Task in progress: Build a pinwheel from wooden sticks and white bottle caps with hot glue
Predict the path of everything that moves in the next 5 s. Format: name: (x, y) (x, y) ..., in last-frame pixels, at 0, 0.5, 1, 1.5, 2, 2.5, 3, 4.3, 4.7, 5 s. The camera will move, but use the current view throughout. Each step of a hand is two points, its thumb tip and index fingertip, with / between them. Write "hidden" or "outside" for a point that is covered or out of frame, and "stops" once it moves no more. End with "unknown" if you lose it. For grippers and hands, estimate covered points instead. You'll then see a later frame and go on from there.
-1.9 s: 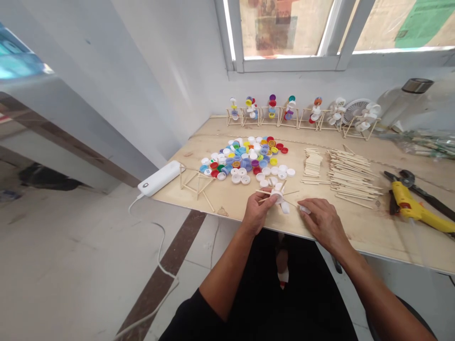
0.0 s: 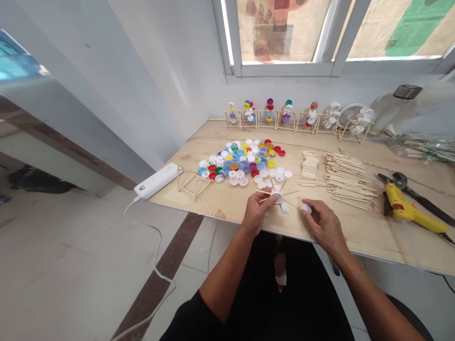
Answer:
right hand: (304, 212)/(302, 204) (304, 211)/(301, 203) (303, 212)/(301, 204) (301, 212)/(299, 204) (303, 212)/(300, 203) (319, 218)/(316, 207) (335, 214)/(334, 203) (395, 222)/(398, 214) (408, 221)/(409, 208) (403, 218)/(409, 205)

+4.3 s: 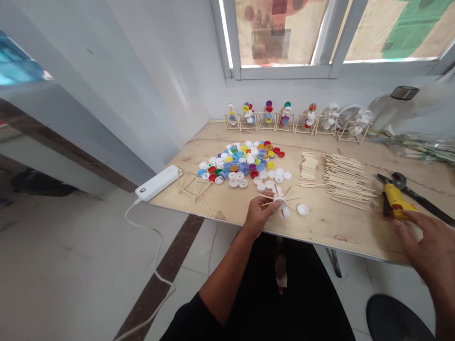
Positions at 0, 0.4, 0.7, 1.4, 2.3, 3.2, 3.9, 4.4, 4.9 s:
yellow hot glue gun: (400, 202) (399, 205) (398, 203) (423, 194) (336, 205) (333, 210) (334, 211) (333, 215) (327, 215)
right hand: (395, 222)/(398, 214) (408, 221)/(409, 208) (403, 218)/(409, 205) (412, 200)/(409, 198) (328, 212)/(327, 210) (321, 216)/(318, 213) (322, 216)/(318, 214) (321, 221)/(318, 220) (316, 221)/(315, 217)

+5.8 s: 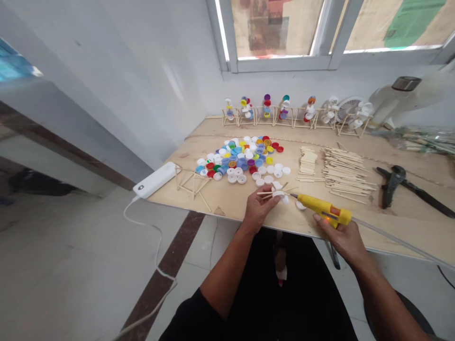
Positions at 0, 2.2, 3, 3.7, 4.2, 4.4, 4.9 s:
white bottle cap: (300, 206) (300, 206) (300, 206) (301, 203) (307, 197) (301, 197) (295, 195)
yellow hot glue gun: (325, 209) hidden (402, 203) stops

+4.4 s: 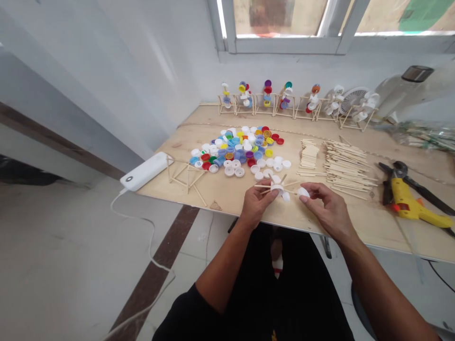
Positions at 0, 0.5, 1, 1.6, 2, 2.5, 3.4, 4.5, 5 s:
white bottle cap: (303, 193) (297, 191) (293, 192) (292, 192) (293, 191) (291, 191) (292, 192) stops
right hand: (301, 196)/(301, 188) (293, 195)/(294, 189) (290, 195)/(290, 191) (289, 195)/(289, 188) (307, 192)/(303, 185) (305, 196)/(298, 192) (293, 198)/(293, 185) (290, 199)/(291, 189) (289, 198)/(290, 188)

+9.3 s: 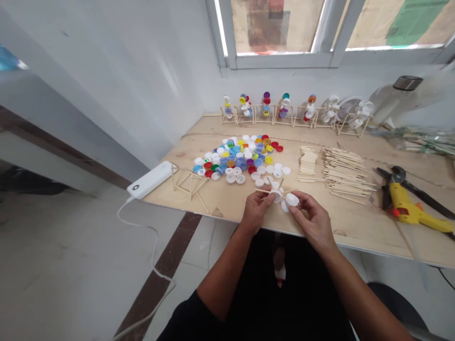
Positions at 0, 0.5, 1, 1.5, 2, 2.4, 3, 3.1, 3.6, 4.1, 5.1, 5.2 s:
right hand: (289, 206)/(290, 194) (288, 206)/(290, 194) (285, 208)/(288, 194) (287, 205)/(292, 189) (291, 199)/(293, 185) (300, 192)/(296, 186) (297, 198)/(293, 191) (296, 198)/(294, 189) (294, 198)/(290, 193) (295, 198)/(291, 193) (297, 198)/(293, 197) (297, 198)/(292, 197)

